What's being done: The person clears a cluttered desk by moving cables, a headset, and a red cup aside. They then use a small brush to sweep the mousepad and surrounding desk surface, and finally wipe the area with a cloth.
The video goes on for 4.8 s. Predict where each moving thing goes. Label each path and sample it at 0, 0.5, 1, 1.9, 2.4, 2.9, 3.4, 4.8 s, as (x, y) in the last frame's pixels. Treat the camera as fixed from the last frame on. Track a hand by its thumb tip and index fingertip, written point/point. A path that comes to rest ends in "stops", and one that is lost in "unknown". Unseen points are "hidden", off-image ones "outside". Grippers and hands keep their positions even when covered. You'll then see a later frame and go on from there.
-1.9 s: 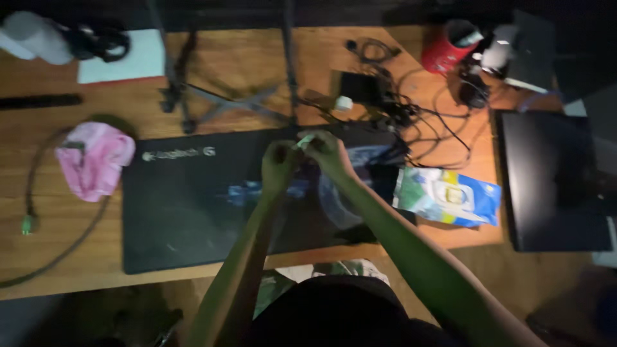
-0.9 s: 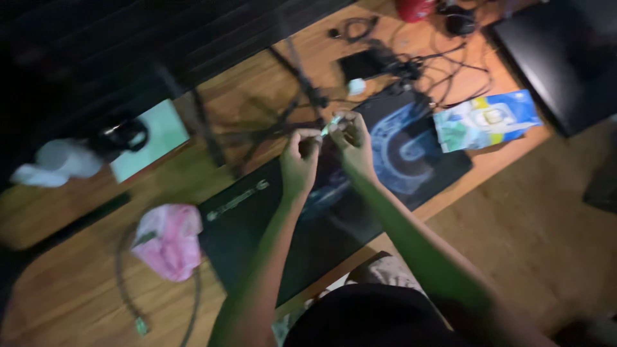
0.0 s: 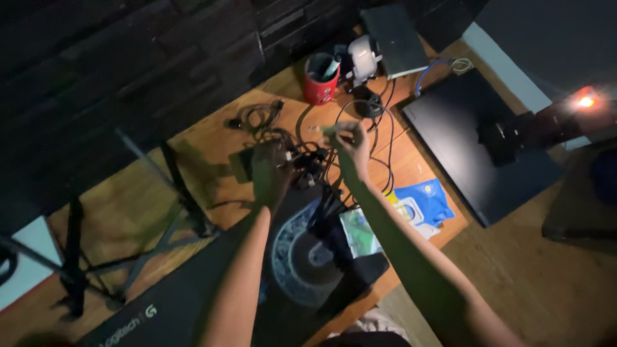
small pale green item: (329, 130) (300, 101) hidden hidden hidden hidden hidden hidden
small white plug: (287, 155) (295, 98) hidden hidden hidden hidden hidden hidden
red cup with pens: (321, 79) (321, 79) (310, 69) (238, 118) (248, 131) (248, 131) (248, 131) (246, 139)
small coiled black cable: (256, 117) (256, 117) (256, 117) (256, 117) (294, 98) (290, 111) (286, 147) (238, 126)
left hand: (289, 160)/(281, 150) (304, 103)/(290, 89) (298, 122)/(284, 106) (249, 138)/(233, 129) (263, 149)/(234, 134) (261, 160)/(243, 147) (296, 158)/(286, 144) (222, 129)/(225, 128)
right hand: (334, 134)/(339, 130) (307, 99)/(306, 90) (311, 87)/(318, 61) (258, 139)/(240, 126) (293, 119)/(294, 113) (290, 117)/(290, 112) (299, 162)/(295, 157) (257, 133)/(254, 127)

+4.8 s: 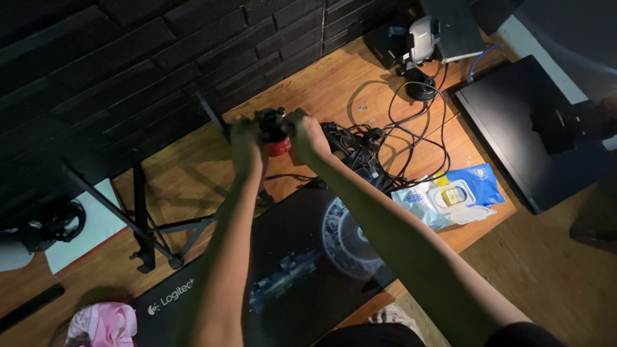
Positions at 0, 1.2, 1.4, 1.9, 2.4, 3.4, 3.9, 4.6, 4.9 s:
red cup with pens: (274, 133) (237, 174) (161, 219) outside (18, 251) outside outside hidden hidden
blue and white wet wipes pack: (448, 198) (448, 198) (448, 198) (448, 198) (448, 198) (448, 198) (448, 198) (421, 218) (401, 249)
left hand: (250, 121)/(252, 121) (232, 182)/(193, 147) (158, 230)/(118, 195) (21, 282)/outside (25, 266)/outside (175, 251)/(170, 236) (334, 245)/(334, 232) (377, 225)/(362, 211) (359, 244)/(352, 243)
right hand: (287, 128)/(284, 122) (271, 155)/(259, 135) (200, 208)/(189, 181) (34, 286)/(8, 256) (83, 262)/(64, 231) (188, 252)/(181, 239) (356, 239)/(367, 227) (426, 230)/(435, 226) (403, 239)/(414, 236)

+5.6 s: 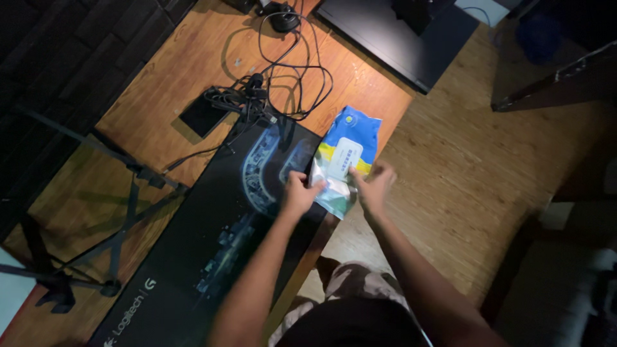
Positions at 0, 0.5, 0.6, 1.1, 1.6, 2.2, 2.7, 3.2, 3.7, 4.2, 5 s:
blue and white wet wipes pack: (344, 160) (367, 191) (376, 223) outside outside outside outside outside outside outside hidden
left hand: (323, 182)/(303, 176) (336, 213)/(333, 196) (344, 220)/(340, 201) outside/(401, 339) outside outside outside outside outside outside (162, 342)/(149, 337)
right hand: (352, 170)/(373, 167) (366, 198)/(355, 189) (373, 224)/(366, 211) outside outside outside outside outside outside outside outside/(221, 342)

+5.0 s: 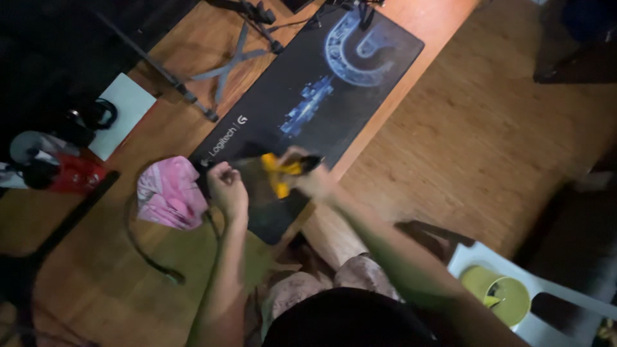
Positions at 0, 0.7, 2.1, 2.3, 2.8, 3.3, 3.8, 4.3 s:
yellow-handled paintbrush: (274, 175) (266, 103) (269, 131) (302, 93) (296, 85) (309, 90) (325, 44) (239, 51)
black folding laptop stand: (231, 65) (231, 65) (231, 65) (231, 65) (224, 99) (222, 99) (247, 129) (272, 150)
left hand: (236, 169)/(226, 163) (205, 165)/(192, 159) (237, 137)/(225, 129) (227, 148)/(214, 141) (191, 125)/(172, 127) (183, 126)/(173, 128) (220, 140)/(206, 132) (256, 146)/(236, 135)
right hand: (300, 158)/(299, 152) (289, 82)/(273, 87) (297, 126)/(292, 113) (312, 100)/(302, 86) (307, 82)/(304, 70) (321, 104)/(313, 85) (328, 63)/(334, 56) (271, 64)/(281, 54)

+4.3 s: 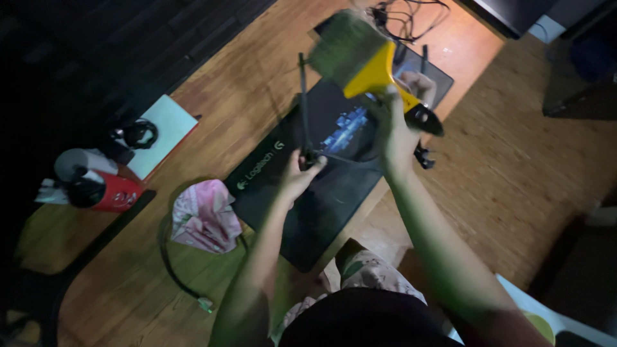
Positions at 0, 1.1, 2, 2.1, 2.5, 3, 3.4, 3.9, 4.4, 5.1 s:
yellow-handled paintbrush: (373, 73) (218, 116) (279, 15) (253, 58) (279, 81) (345, 49) (315, 29) (327, 132) (397, 90) (432, 135)
black folding laptop stand: (362, 164) (326, 196) (326, 196) (326, 196) (326, 196) (347, 186) (299, 146) (270, 136) (291, 109) (315, 91)
black Logitech mousepad: (333, 145) (333, 145) (333, 145) (333, 145) (333, 145) (333, 145) (333, 145) (333, 145) (333, 145) (349, 142)
left hand: (322, 160)/(298, 147) (210, 144)/(195, 141) (237, 124)/(234, 123) (246, 122)/(245, 122) (289, 172)/(283, 156) (304, 164)/(304, 163) (244, 136)/(244, 137) (220, 133)/(219, 131) (243, 126)/(220, 116) (353, 215)/(352, 205)
right hand: (389, 88)/(398, 81) (220, 97)/(221, 90) (283, 19)/(284, 13) (268, 31)/(268, 31) (299, 57)/(296, 49) (343, 74)/(344, 61) (337, 50)/(343, 43) (358, 124)/(355, 117) (398, 106)/(401, 100) (453, 141)/(455, 136)

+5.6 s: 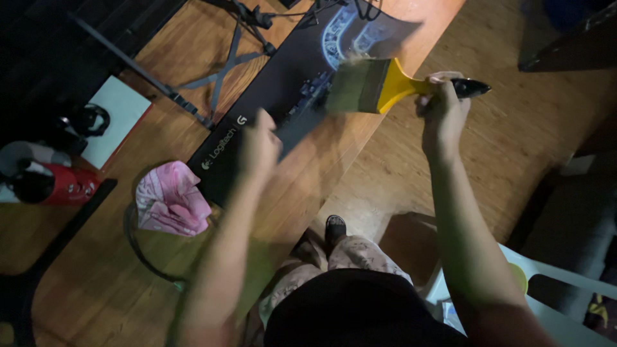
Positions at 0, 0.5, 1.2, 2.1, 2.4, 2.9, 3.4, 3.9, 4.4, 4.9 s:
yellow-handled paintbrush: (393, 86) (267, 169) (386, 75) (436, 49) (328, 87) (363, 50) (304, 68) (259, 22) outside outside
black Logitech mousepad: (294, 106) (251, 89) (264, 93) (276, 148) (278, 165) stops
black power adapter with cord: (276, 3) (276, 3) (276, 3) (276, 3) (276, 3) (276, 3) (276, 3) (276, 3) (276, 3) (238, 11)
left hand: (271, 130)/(272, 134) (197, 114)/(202, 95) (215, 132)/(217, 133) (324, 119)/(321, 107) (317, 127)/(306, 118) (306, 124)/(287, 110) (281, 111)/(266, 94) (266, 95)/(249, 80) (252, 81)/(229, 67) (261, 45)/(213, 17)
right hand: (434, 82)/(432, 83) (289, 158)/(282, 150) (384, 86)/(387, 81) (438, 51)/(441, 57) (354, 88)/(353, 74) (391, 43)/(389, 43) (331, 59)/(331, 54) (271, 3)/outside outside outside

